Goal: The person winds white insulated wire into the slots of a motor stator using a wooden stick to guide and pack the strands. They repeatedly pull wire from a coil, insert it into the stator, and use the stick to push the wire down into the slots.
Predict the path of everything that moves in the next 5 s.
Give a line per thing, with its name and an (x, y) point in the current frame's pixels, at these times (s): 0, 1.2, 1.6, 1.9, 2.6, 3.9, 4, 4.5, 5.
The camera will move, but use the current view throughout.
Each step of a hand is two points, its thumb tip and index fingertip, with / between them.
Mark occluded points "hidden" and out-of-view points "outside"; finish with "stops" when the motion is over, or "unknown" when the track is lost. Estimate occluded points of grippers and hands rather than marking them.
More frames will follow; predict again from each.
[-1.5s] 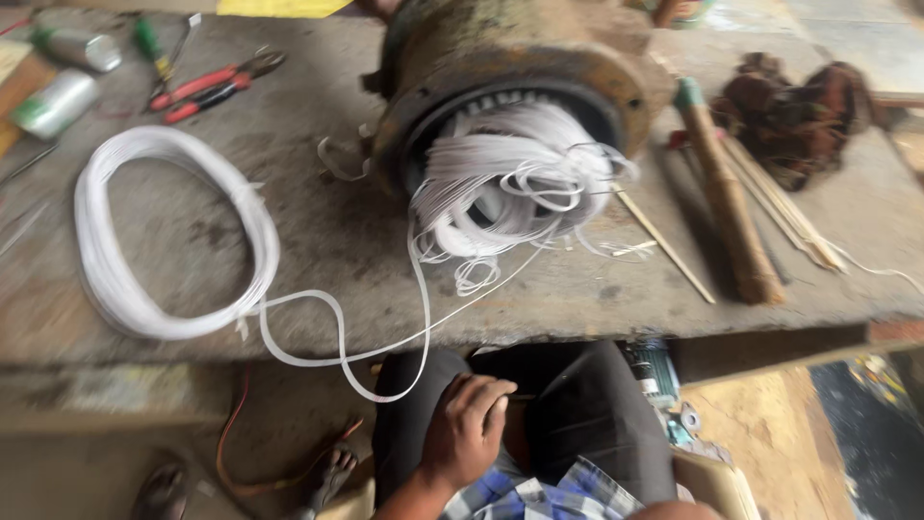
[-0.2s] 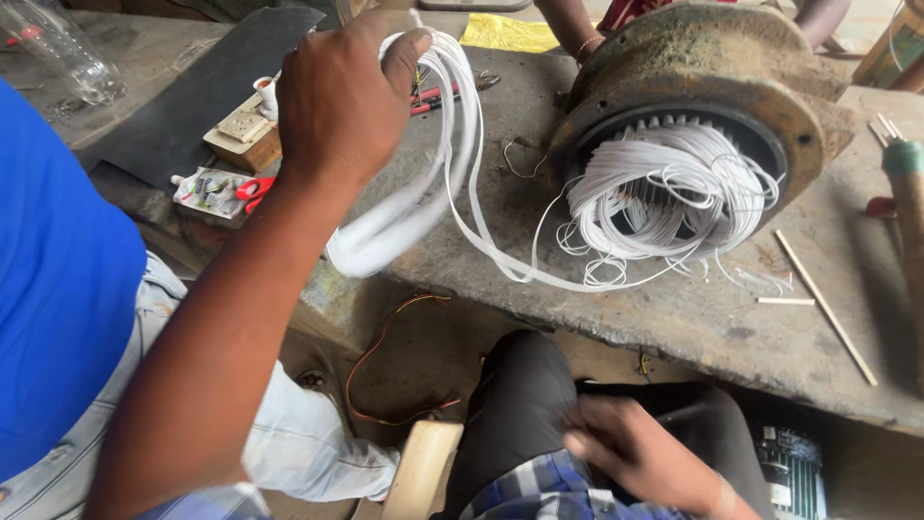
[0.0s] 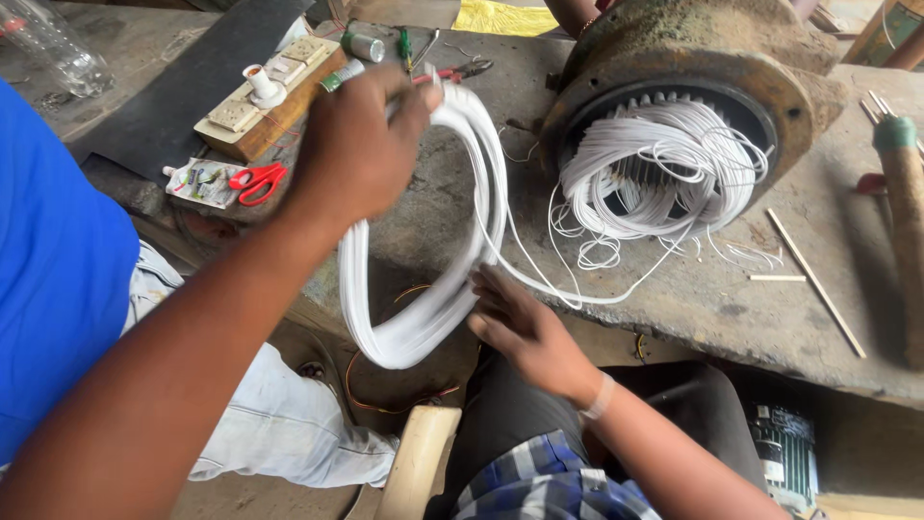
white wire coil: (422, 224) (701, 304) (820, 444) (668, 468) (648, 486) (595, 479) (614, 501) (594, 380) (612, 401)
white wire coil: (422, 224) (321, 85) (386, 177) (387, 186) stops
left hand: (434, 94)/(409, 116) (291, 38)/(269, 11) (427, 251)/(415, 239) (461, 243)/(450, 210) outside/(628, 455) outside outside/(702, 508) (599, 323)/(598, 310) (658, 393)/(642, 375)
right hand: (477, 325)/(481, 269) (885, 383)/(790, 416) outside outside outside/(705, 517) (618, 349)/(599, 289) (618, 343)/(601, 287) (669, 425)/(661, 411) (660, 411)/(651, 404)

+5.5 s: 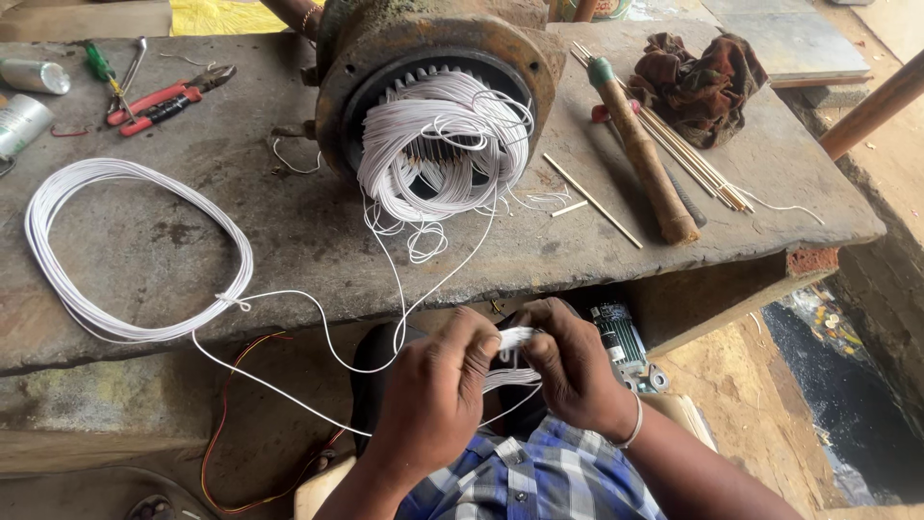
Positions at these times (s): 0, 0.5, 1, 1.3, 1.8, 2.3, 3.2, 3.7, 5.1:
white wire coil: (498, 361) (505, 364) (469, 382) (513, 363) (493, 317) (451, 338) (462, 339) (473, 330) (525, 372)
white wire coil: (139, 251) (139, 251) (139, 251) (139, 251) (139, 251) (139, 251) (139, 251) (139, 251) (160, 234)
left hand: (496, 334)/(489, 345) (524, 366)/(511, 328) (528, 217)/(503, 225) (496, 228)/(486, 265) (485, 214)/(472, 96) (359, 249)/(341, 134) (410, 292)/(347, 181) (460, 289)/(457, 191) (260, 278)/(248, 237)
right hand: (528, 338)/(516, 325) (536, 348)/(520, 347) (568, 294)/(560, 329) (580, 259)/(577, 298) (563, 234)/(523, 264) (567, 346)/(522, 330) (557, 474)/(574, 327) (558, 499)/(568, 342) (577, 319)/(548, 319)

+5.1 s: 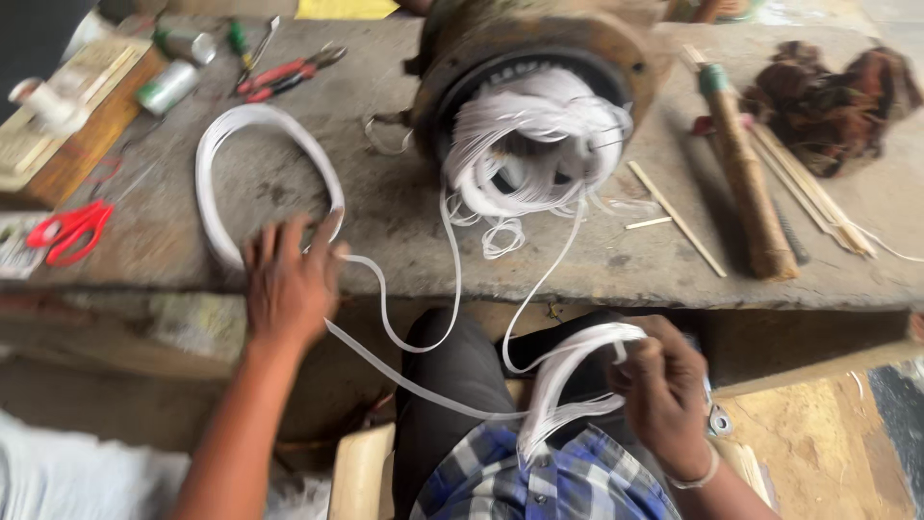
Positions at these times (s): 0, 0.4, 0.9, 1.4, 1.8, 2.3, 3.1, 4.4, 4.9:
white wire coil: (577, 383) (584, 363) (563, 376) (518, 366) (501, 354) (481, 350) (499, 355) (532, 364) (533, 377)
left hand: (344, 246)/(339, 208) (594, 340)/(591, 304) (557, 340)/(556, 326) (498, 326)/(496, 333) (463, 323)/(465, 315) (428, 332)/(432, 322) (451, 298)/(457, 301) (507, 357)/(490, 363) (523, 324)/(542, 352)
right hand: (643, 340)/(611, 334) (604, 335)/(579, 322) (594, 348)/(572, 335) (560, 355)/(553, 376) (543, 333)/(549, 358) (535, 337)/(540, 362) (514, 347)/(554, 307) (608, 299)/(587, 310) (568, 329)/(563, 329)

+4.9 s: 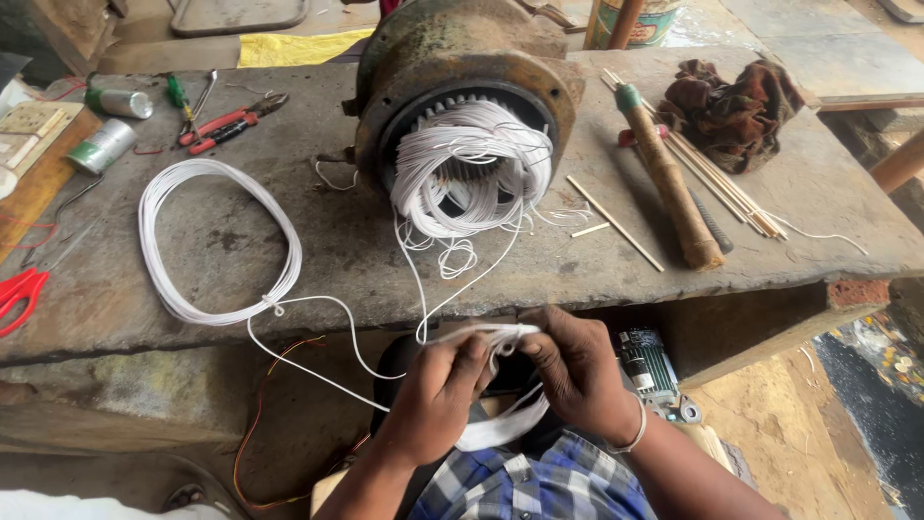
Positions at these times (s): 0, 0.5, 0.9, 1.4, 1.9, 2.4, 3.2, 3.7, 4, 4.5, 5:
white wire coil: (498, 387) (512, 366) (510, 366) (530, 337) (546, 330) (557, 337) (529, 336) (566, 347) (585, 363) (583, 343) (628, 346)
left hand: (483, 337)/(505, 363) (494, 349)/(498, 347) (490, 363)/(498, 364) (501, 327)/(493, 359) (484, 339)/(484, 359) (444, 416)/(483, 448) (584, 416)/(553, 356) (558, 408)/(539, 389) (488, 403)/(495, 327) (512, 294)/(506, 279) (445, 429)/(445, 401)
right hand: (524, 336)/(520, 337) (551, 339)/(540, 338) (554, 347)/(536, 359) (595, 292)/(572, 292) (629, 255)/(607, 270) (671, 197)/(653, 212) (704, 239)/(676, 271) (712, 263)/(685, 283) (707, 298)/(679, 321) (719, 228)/(689, 248) (750, 211)/(732, 247)

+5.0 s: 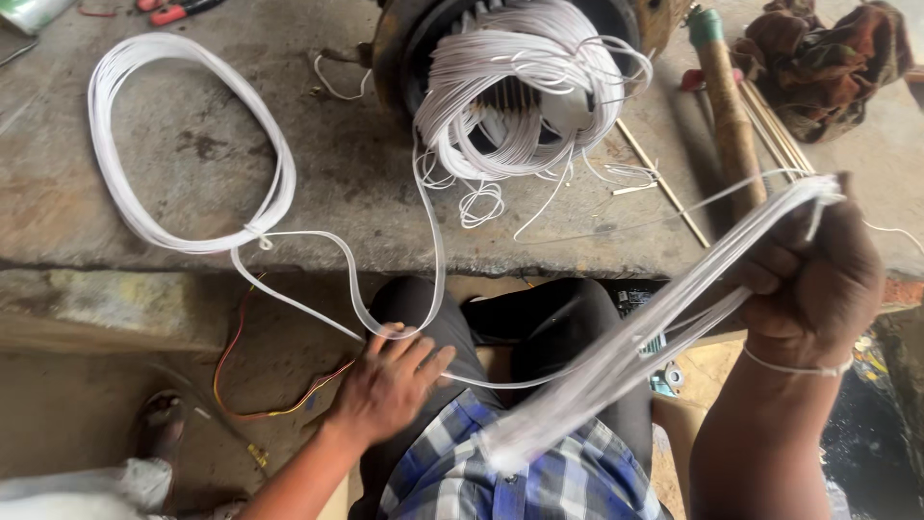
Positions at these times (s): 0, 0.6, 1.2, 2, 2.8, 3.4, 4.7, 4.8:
white wire coil: (657, 325) (604, 339) (596, 279) (593, 266) (582, 271) (536, 244) (534, 222) (522, 220)
left hand: (442, 381)/(444, 353) (437, 399)/(433, 364) (580, 235)/(580, 256) (604, 227)/(624, 254) (584, 229)/(582, 212) (565, 128)/(548, 164) (555, 85)/(546, 133) (515, 92)/(521, 125)
right hand: (845, 196)/(811, 235) (722, 270)/(694, 301) (668, 241)/(646, 245) (678, 229)/(636, 229) (633, 228)/(604, 256) (577, 263)/(552, 292) (548, 294)/(515, 281) (556, 304)/(509, 288)

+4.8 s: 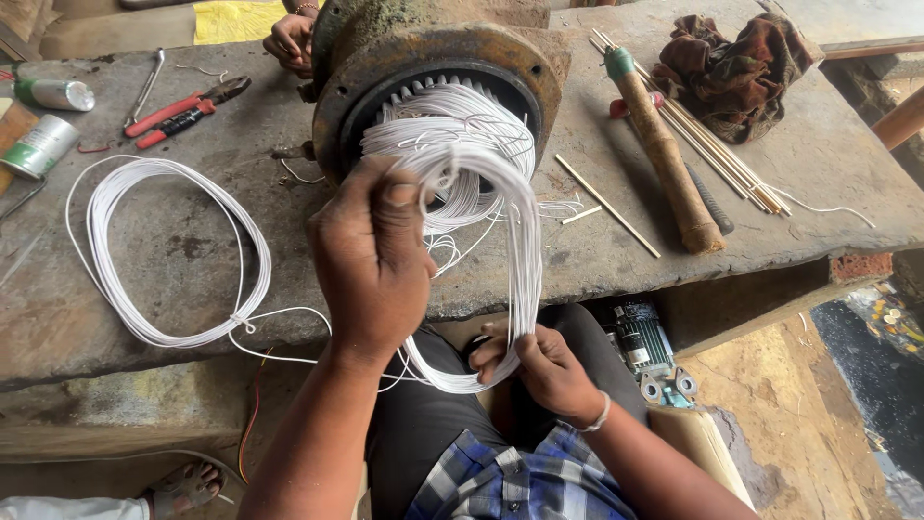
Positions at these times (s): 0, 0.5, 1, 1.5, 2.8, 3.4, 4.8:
white wire coil: (465, 267) (508, 305) (501, 305) (507, 356) (486, 333) (465, 327) (506, 322)
left hand: (400, 177)/(427, 194) (513, 222)/(525, 240) (479, 176)/(505, 209) (475, 325)/(514, 333) (457, 288)/(477, 300) (418, 241)/(437, 266) (472, 303)/(491, 318)
right hand: (525, 336)/(482, 327) (582, 231)/(534, 251) (566, 276)/(527, 273) (564, 303)/(549, 315) (534, 311)/(512, 311) (519, 327)/(500, 346) (563, 281)/(545, 277)

